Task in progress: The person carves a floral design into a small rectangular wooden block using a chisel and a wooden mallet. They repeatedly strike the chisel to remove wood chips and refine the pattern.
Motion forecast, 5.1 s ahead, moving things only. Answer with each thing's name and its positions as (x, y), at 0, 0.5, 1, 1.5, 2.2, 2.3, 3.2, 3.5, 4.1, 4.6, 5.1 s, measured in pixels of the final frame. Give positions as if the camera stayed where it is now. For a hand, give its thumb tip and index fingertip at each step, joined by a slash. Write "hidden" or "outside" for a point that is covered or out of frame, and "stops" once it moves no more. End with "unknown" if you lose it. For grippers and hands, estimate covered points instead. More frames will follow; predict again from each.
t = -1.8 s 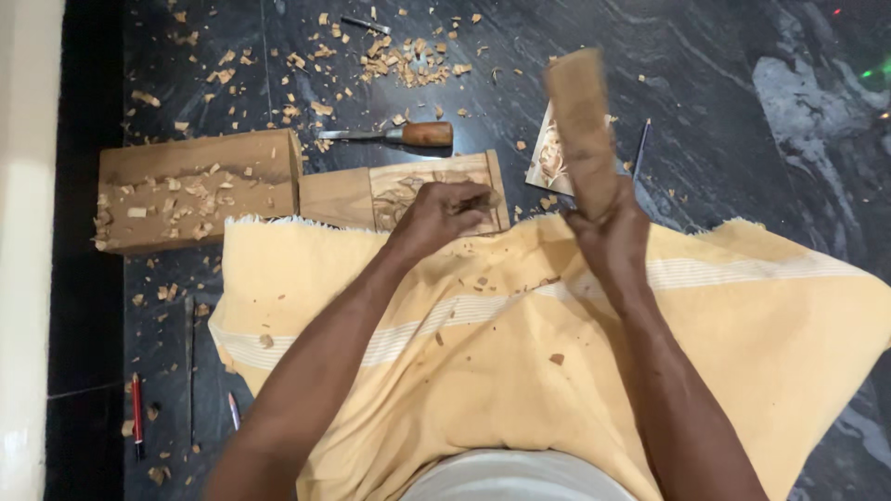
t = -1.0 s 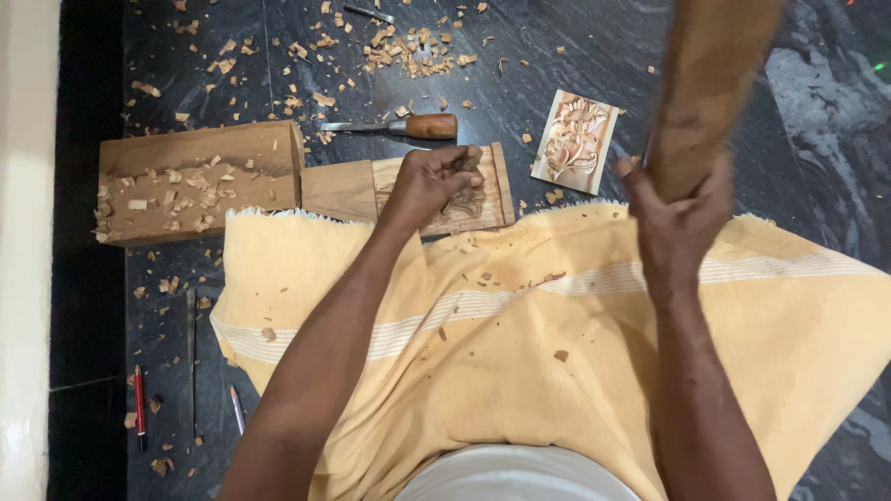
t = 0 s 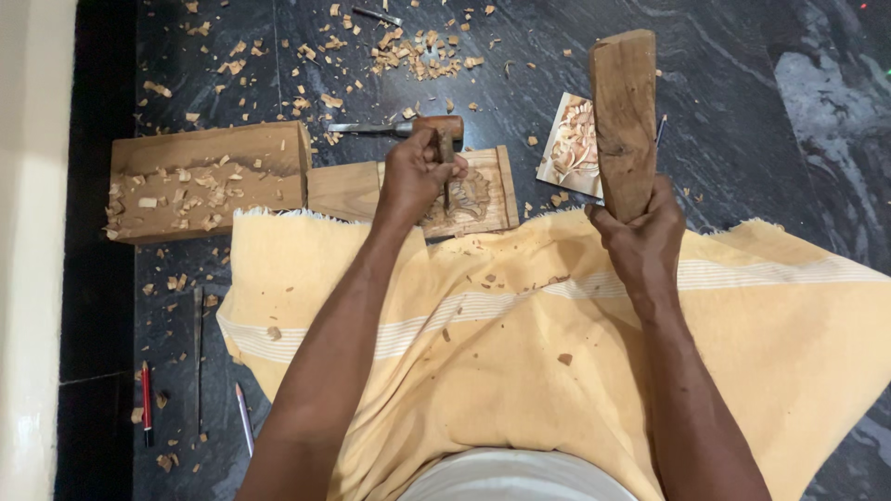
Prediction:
wooden mallet: (625, 125) (630, 122) (527, 125) (652, 117) (519, 143) (570, 126) (610, 122) (640, 71) (483, 109) (545, 45) (478, 89)
slim carving chisel with dark handle: (447, 159) (457, 162) (468, 172) (443, 153) (475, 165) (474, 163) (437, 156) (435, 157) (441, 152) (423, 153) (432, 153)
left hand: (451, 163)/(451, 137) (460, 174)/(468, 149) (467, 192)/(476, 163) (448, 159)/(448, 131) (475, 177)/(484, 145) (474, 171)/(479, 146) (450, 161)/(450, 142) (449, 162)/(447, 143) (453, 168)/(455, 142) (437, 160)/(435, 142) (443, 167)/(443, 145)
right hand: (593, 205)/(624, 185) (594, 202)/(624, 182) (550, 200)/(585, 167) (604, 204)/(640, 183) (551, 219)/(575, 186) (560, 207)/(598, 178) (584, 203)/(617, 181) (590, 170)/(640, 140) (541, 152)/(551, 108) (544, 146)/(581, 103) (533, 156)/(546, 115)

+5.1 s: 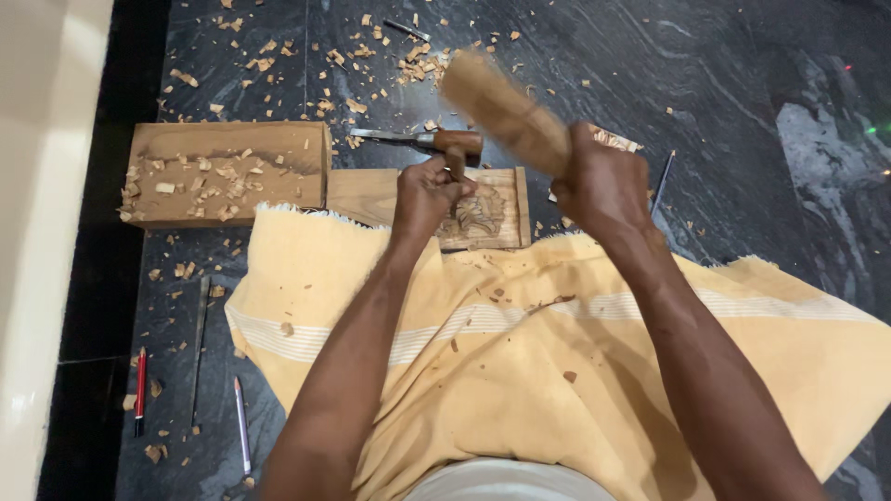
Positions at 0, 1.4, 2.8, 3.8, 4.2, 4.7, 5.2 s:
wooden mallet: (510, 116) (495, 134) (603, 70) (492, 107) (579, 70) (585, 71) (499, 144)
right hand: (555, 182)/(571, 145) (556, 188)/(563, 161) (557, 139)/(608, 104) (548, 172)/(555, 141) (558, 140)/(600, 108) (574, 141)/(615, 107) (559, 183)/(573, 150)

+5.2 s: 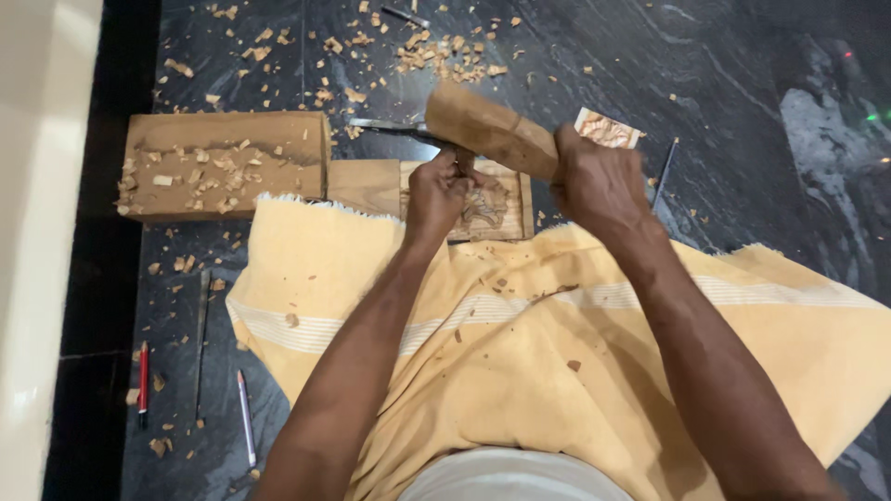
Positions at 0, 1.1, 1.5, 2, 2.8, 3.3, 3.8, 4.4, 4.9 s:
wooden mallet: (497, 134) (540, 167) (540, 169) (540, 165) (550, 156) (515, 71) (520, 78) (669, 47) (698, 36)
slim carving chisel with dark handle: (464, 168) (381, 171) (385, 176) (409, 166) (423, 177) (441, 171) (430, 174) (432, 169) (436, 168)
left hand: (466, 174)/(474, 159) (373, 149)/(366, 141) (345, 126)/(371, 141) (411, 154)/(403, 142) (433, 178)/(430, 162) (445, 180)/(449, 161) (444, 182)/(446, 174) (446, 181)/(446, 175) (453, 181)/(448, 176)
right hand: (557, 172)/(572, 138) (516, 223)/(532, 216) (514, 222)/(530, 220) (513, 214)/(530, 216) (527, 207)/(544, 207) (521, 147)/(560, 112) (555, 160)/(573, 125) (595, 105)/(657, 40) (612, 76)/(660, 27)

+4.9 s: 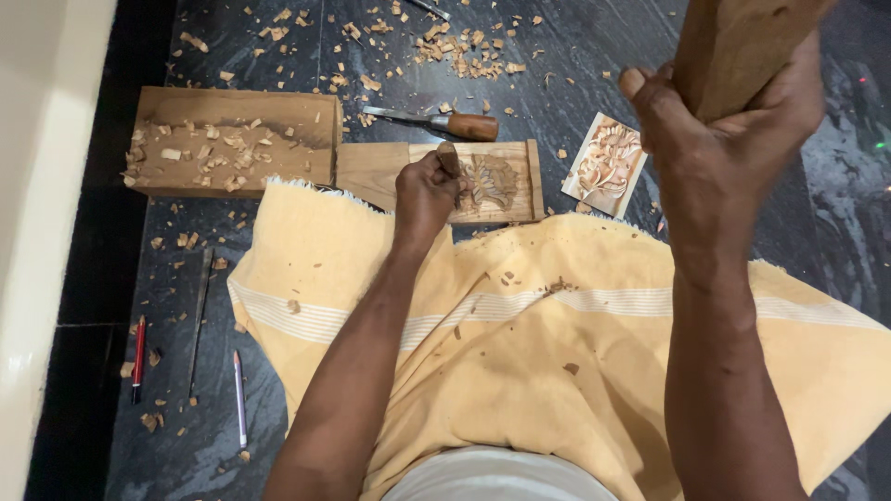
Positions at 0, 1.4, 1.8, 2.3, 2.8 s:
wooden mallet: (741, 49) (627, 71) (497, 132) (617, 81) (603, 79)
right hand: (645, 85)/(701, 37) (594, 140)/(644, 114) (562, 172)/(571, 149) (594, 170)/(647, 143) (577, 164)/(623, 140)

